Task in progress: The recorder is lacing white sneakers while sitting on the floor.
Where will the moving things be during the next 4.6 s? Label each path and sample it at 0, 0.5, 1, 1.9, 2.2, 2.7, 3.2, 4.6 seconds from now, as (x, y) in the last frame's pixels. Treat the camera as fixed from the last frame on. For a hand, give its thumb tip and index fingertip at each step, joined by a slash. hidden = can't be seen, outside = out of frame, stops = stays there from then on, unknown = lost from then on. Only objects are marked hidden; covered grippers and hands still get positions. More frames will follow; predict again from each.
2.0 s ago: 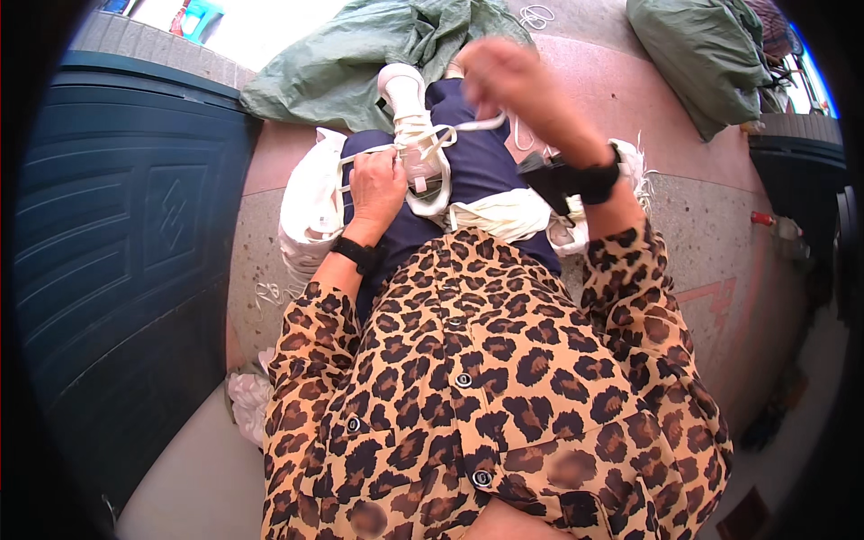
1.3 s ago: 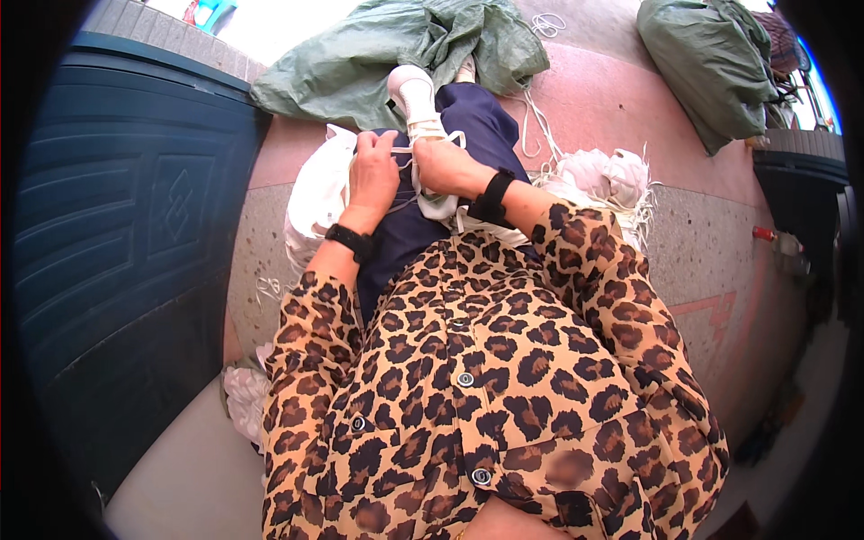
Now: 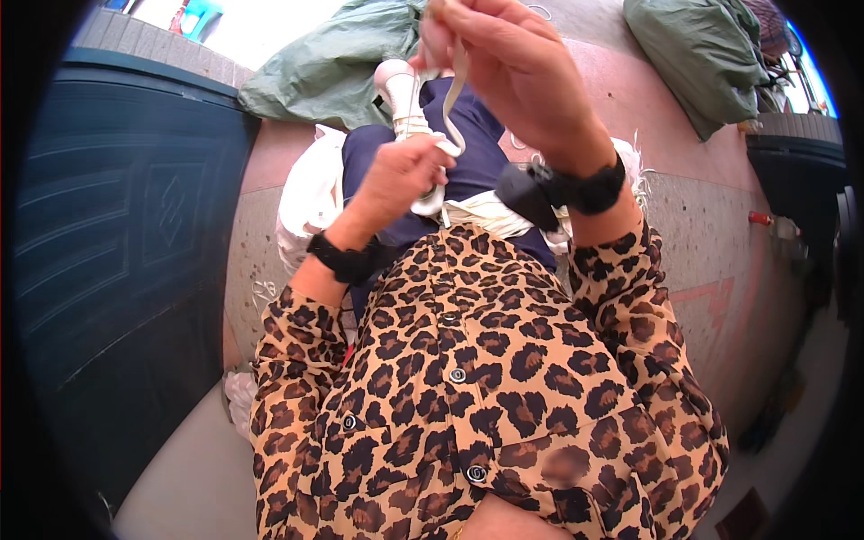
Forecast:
white flat shoelace: (435, 132) (416, 138) (411, 137) (408, 132) (410, 131) (417, 122) (413, 133) (413, 133)
white sneaker upper with pink tongue: (309, 186) (309, 186) (309, 186) (309, 186) (309, 186) (309, 186) (314, 177) (327, 159)
left hand: (435, 150)/(444, 143) (302, 152)/(310, 152) (376, 173)/(379, 176) (397, 162)/(389, 157) (399, 166)/(399, 161) (411, 102)/(408, 107) (300, 184)/(291, 181) (279, 178)/(288, 175)
right hand: outside/(478, 9) (465, 138)/(460, 134) (443, 149)/(448, 152) (435, 153)/(436, 146) (436, 158)/(437, 157) (414, 94)/(415, 93) (449, 208)/(456, 198) (338, 155)/(347, 173)

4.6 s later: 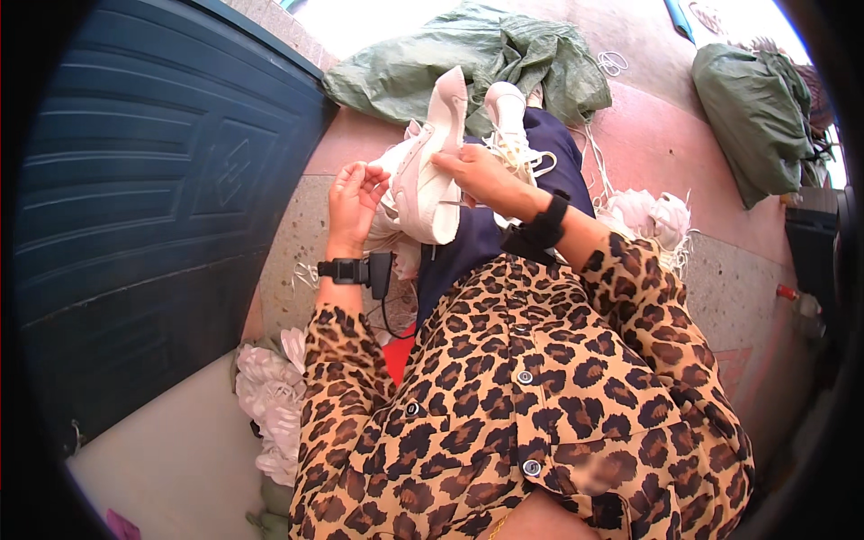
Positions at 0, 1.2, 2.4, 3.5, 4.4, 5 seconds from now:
white sneaker upper with pink tongue: (432, 162) (490, 147) (498, 151) (502, 149) (496, 159) (495, 162)
long white flat shoelace: hidden (557, 174) (595, 180) (534, 164) (532, 159) (531, 156)
left hand: (364, 170)/(373, 169) (466, 186)/(465, 166) (487, 217)/(503, 203) (508, 206)/(510, 197) (493, 201)/(492, 191) (488, 218)/(488, 212)
right hand: (435, 160)/(438, 180) (528, 186)/(521, 186) (615, 131)/(602, 132) (525, 197)/(526, 168) (545, 160)/(546, 140) (540, 152)/(528, 151)

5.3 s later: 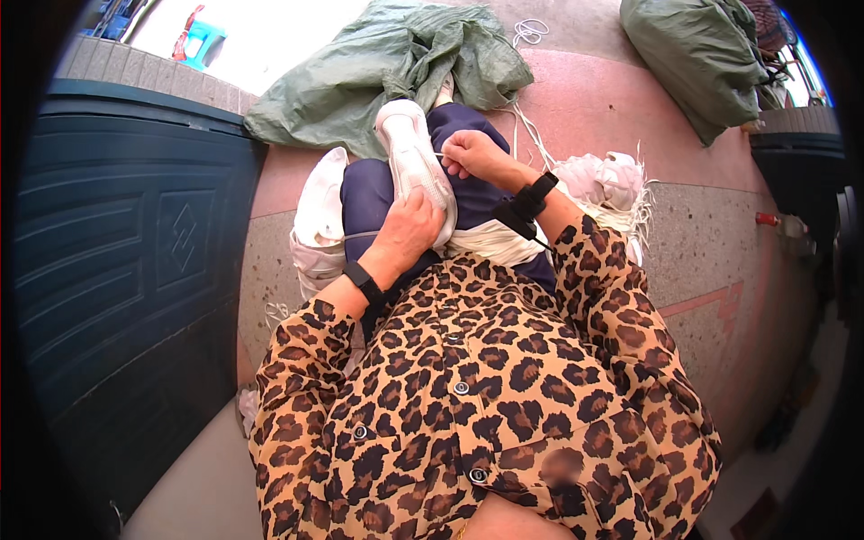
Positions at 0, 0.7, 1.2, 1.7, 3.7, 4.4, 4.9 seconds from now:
long white flat shoelace: (443, 155) (418, 147) (412, 149) (408, 151) (418, 144) (406, 149) (406, 150)
left hand: (428, 222)/(428, 216) (404, 153)/(389, 154) (407, 151)/(393, 157) (406, 153)/(394, 155) (132, 271)/(134, 268) (389, 173)/(391, 168) (388, 165)/(390, 164)
right hand: (442, 146)/(443, 160) (422, 149)/(422, 148) (421, 146)/(424, 148) (413, 148)/(416, 145) (734, 107)/(729, 95) (437, 144)/(438, 147) (427, 151)/(435, 147)

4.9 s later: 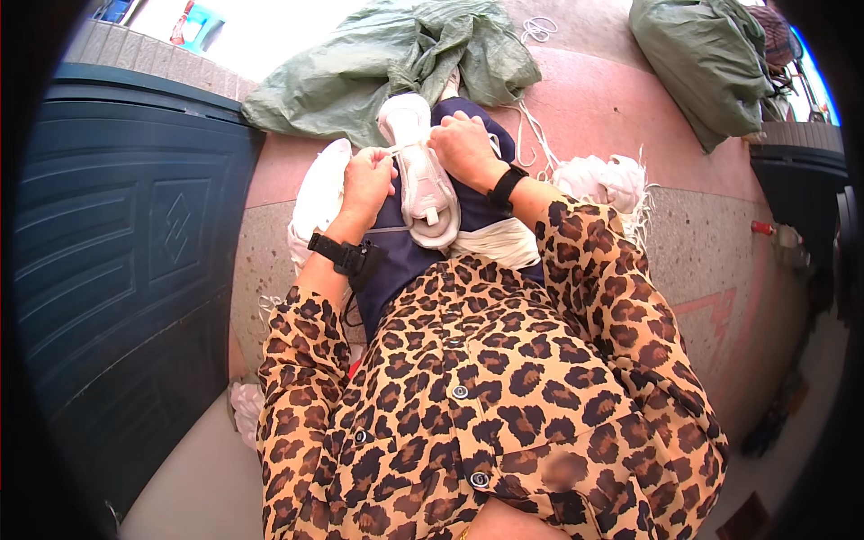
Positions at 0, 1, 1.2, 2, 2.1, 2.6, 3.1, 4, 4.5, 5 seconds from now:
long white flat shoelace: (410, 144) (427, 134) (427, 136) (402, 149) (404, 149) (410, 148) (407, 147) (391, 148) (428, 166) (421, 167)
left hand: (391, 159)/(393, 158) (423, 149)/(420, 150) (425, 163)/(422, 161) (394, 159)/(389, 160) (396, 156)/(392, 158) (397, 151)/(397, 147) (398, 154)/(391, 154) (397, 166)/(394, 154) (449, 204)/(451, 196) (420, 171)/(426, 173)
right hand: (432, 146)/(439, 143) (440, 151)/(432, 147) (437, 157)/(430, 148) (414, 163)/(421, 162) (418, 167)/(425, 166) (421, 166)/(424, 169) (417, 155)/(417, 157) (411, 163)/(411, 163) (461, 180)/(465, 194) (423, 162)/(404, 161)

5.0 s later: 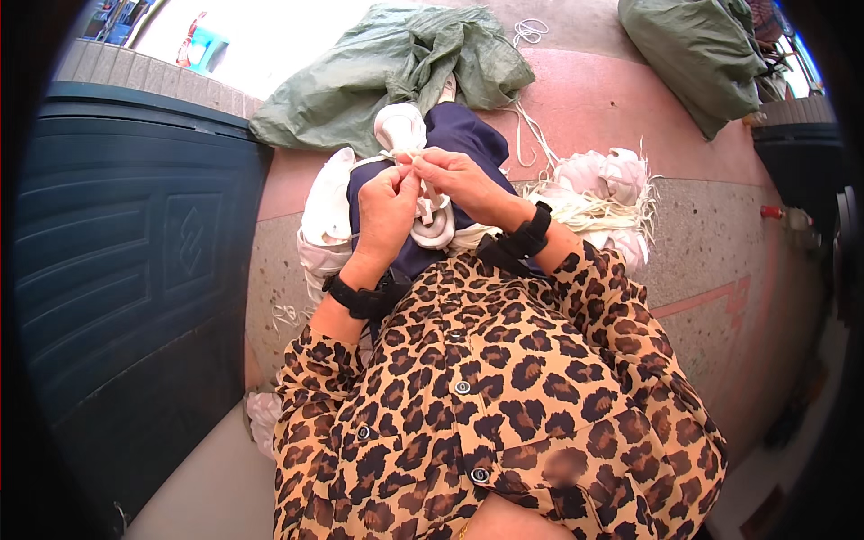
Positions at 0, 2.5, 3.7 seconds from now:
long white flat shoelace: (416, 167) (416, 126) (423, 142)
left hand: (415, 171)/(421, 174) (376, 115)/(380, 113) (394, 152)/(390, 152)

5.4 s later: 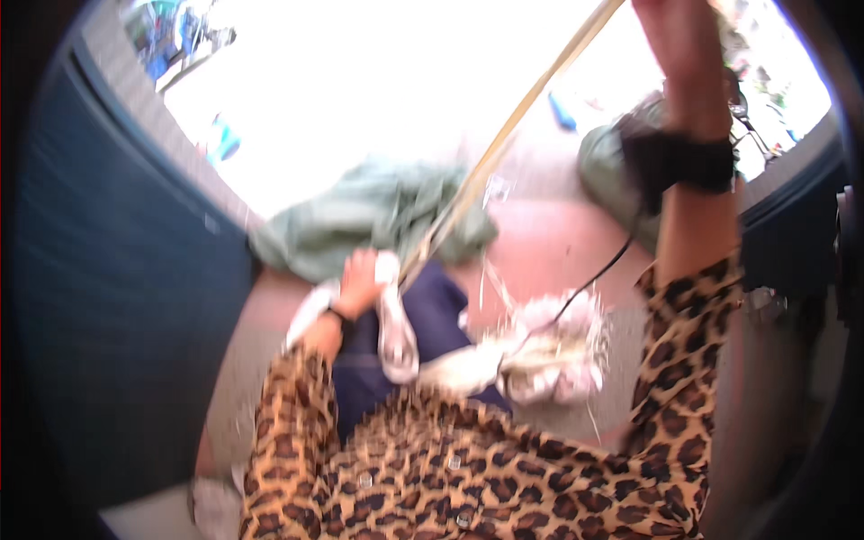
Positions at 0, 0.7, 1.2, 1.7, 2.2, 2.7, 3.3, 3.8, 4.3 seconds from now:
long white flat shoelace: (459, 205) (391, 299) (388, 311) (387, 311) (391, 309) (391, 308) (395, 310) (398, 306) (410, 309)
left hand: (395, 283)/(385, 257) (120, 287)/(125, 297) (366, 325)/(367, 325) (371, 326)/(373, 334) (379, 319)/(374, 322) (380, 327)/(371, 325) (383, 326)/(382, 322) (374, 311)/(375, 310) (373, 314)/(370, 315)
right hand: outside (649, 213)/(647, 208) (415, 317)/(415, 319) (414, 314)/(412, 316) (410, 313)/(419, 312) (410, 318)/(416, 319) (413, 317)/(408, 311) (419, 294)/(412, 293) (603, 183)/(595, 194)

